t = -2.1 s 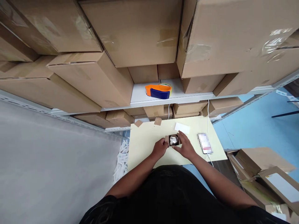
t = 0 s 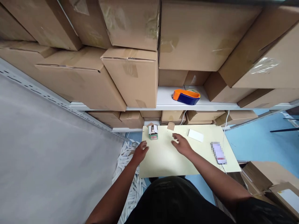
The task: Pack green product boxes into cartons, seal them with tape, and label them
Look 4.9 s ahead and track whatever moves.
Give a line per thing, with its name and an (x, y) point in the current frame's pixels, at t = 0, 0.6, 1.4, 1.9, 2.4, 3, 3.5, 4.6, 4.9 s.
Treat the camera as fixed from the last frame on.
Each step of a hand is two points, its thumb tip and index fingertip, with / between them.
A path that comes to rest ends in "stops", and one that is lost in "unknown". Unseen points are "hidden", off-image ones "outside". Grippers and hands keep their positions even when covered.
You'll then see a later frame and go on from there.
orange and blue tape dispenser: (186, 97) (189, 98) (197, 151) (200, 150) stops
left hand: (149, 147)/(147, 143) (152, 166)/(153, 164) (175, 188)/(175, 184) outside/(181, 216) outside outside unknown
right hand: (173, 141)/(172, 134) (193, 106)/(196, 103) (202, 160)/(201, 155) (202, 177)/(200, 175) unknown

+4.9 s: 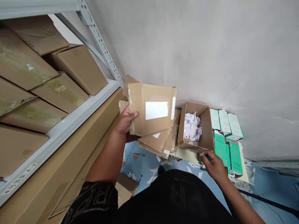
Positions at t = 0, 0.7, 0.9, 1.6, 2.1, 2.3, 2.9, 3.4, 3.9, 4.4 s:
brown carton with white label: (152, 110) (254, 168) outside outside outside outside outside outside outside outside
left hand: (139, 114)/(139, 103) (260, 197)/(254, 170) outside outside outside outside outside outside outside outside
right hand: (201, 154)/(201, 156) (294, 182)/(274, 164) outside unknown

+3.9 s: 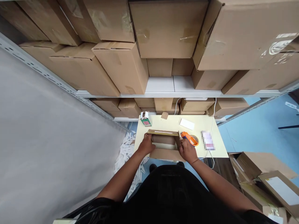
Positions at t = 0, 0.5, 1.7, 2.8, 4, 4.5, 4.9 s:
orange and blue tape dispenser: (189, 138) (189, 138) (189, 138) (190, 139) (168, 139) (167, 142) (171, 139)
brown carton with white label: (164, 144) (167, 138) (167, 144) (167, 142) (163, 150) (164, 150) (167, 147)
left hand: (153, 145)/(153, 134) (154, 140)/(152, 126) (152, 140)/(154, 136) (161, 143)/(163, 139) (145, 140)/(146, 140) (151, 144)/(148, 136) (162, 151)/(157, 136)
right hand: (181, 145)/(179, 143) (184, 147)/(182, 139) (178, 143)/(181, 133) (188, 142)/(191, 143) (166, 138)/(174, 141) (165, 141)/(173, 143) (170, 138)/(177, 140)

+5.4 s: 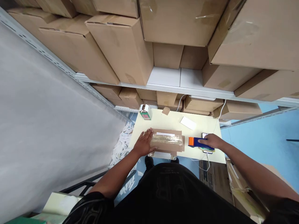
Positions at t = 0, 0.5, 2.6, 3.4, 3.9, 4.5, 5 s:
orange and blue tape dispenser: (200, 144) (194, 147) (194, 141) stops
brown carton with white label: (167, 142) (166, 143) (167, 140) (167, 144) (168, 144) (159, 173) outside
left hand: (157, 148)/(154, 131) (156, 145)/(154, 131) (150, 138)/(150, 136) (152, 148)/(154, 139) (151, 145)/(153, 146) (133, 191)/(138, 178) outside
right hand: (197, 140)/(206, 145) (195, 140)/(198, 148) (186, 143)/(186, 140) (181, 146)/(182, 146) (180, 145)/(185, 138) (174, 153)/(174, 144) outside/(134, 196)

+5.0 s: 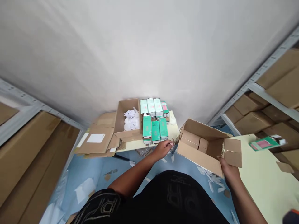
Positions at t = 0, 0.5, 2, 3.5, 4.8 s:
brown carton with white label: (206, 147) (174, 131) (145, 140) (137, 150) (292, 189)
wad of white crumpled paper: hidden hidden (132, 118) (143, 148) (263, 180)
left hand: (174, 144)/(175, 146) (135, 129)/(138, 130) (136, 120)/(138, 117) (127, 132)/(133, 125) (222, 159)/(222, 156)
right hand: (218, 155)/(222, 153) (188, 134)/(192, 130) (174, 150)/(182, 147) (170, 153)/(171, 153) (277, 206)/(273, 207)

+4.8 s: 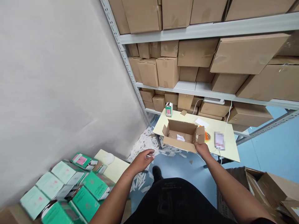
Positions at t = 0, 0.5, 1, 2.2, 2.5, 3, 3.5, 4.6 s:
green product box: (169, 110) (169, 110) (169, 109) (178, 123) (178, 125) (174, 127) (175, 128) (136, 193)
brown carton with white label: (182, 136) (172, 114) (174, 111) (174, 111) (174, 111) (170, 113) (172, 118) outside
wad of white crumpled paper: (180, 138) (173, 122) (174, 121) (174, 121) hidden hidden hidden hidden
left hand: (154, 157)/(155, 152) (155, 118)/(156, 117) (172, 107)/(169, 103) (171, 118)/(171, 116) (170, 121)/(171, 115) (164, 123)/(163, 117) (164, 126)/(161, 125) outside
right hand: (194, 142)/(195, 142) (187, 127)/(187, 131) (198, 139)/(199, 141) (185, 122)/(186, 126) (185, 125)/(186, 126) (184, 129)/(185, 134) (186, 128)/(186, 129) (145, 183)/(145, 175)

